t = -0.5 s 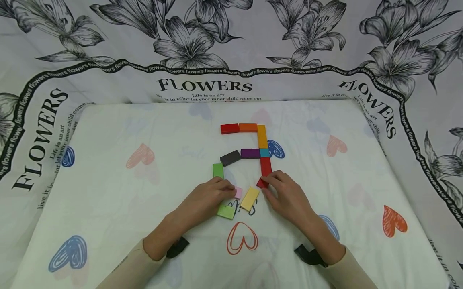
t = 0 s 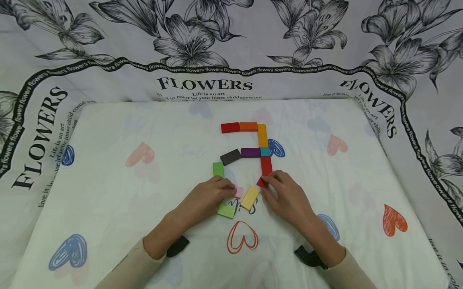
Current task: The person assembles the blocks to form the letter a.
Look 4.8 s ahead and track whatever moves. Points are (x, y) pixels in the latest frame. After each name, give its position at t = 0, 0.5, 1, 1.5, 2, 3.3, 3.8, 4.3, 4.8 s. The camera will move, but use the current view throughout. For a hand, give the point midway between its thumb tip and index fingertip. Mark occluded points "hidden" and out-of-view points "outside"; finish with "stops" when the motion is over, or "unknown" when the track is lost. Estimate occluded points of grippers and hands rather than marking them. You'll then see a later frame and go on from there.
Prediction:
pale yellow rectangular block: (250, 197) (248, 202) (247, 203) (248, 204) (249, 204) (278, 189) stops
right hand: (256, 186) (244, 203) (243, 206) (244, 208) (245, 209) (273, 193) (271, 193) stops

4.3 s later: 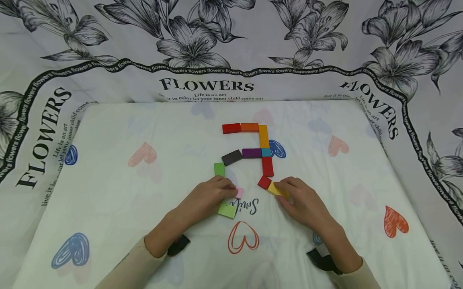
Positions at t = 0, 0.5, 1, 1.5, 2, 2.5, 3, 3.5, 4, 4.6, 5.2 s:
light green rectangular block: (227, 210) (227, 210) (227, 210) (227, 210) (226, 210) (229, 211) (232, 212) (244, 205) (250, 197) stops
right hand: (271, 193) (270, 192) (248, 202) (227, 216) (222, 216) (228, 216) (229, 216) (241, 209) (247, 201) stops

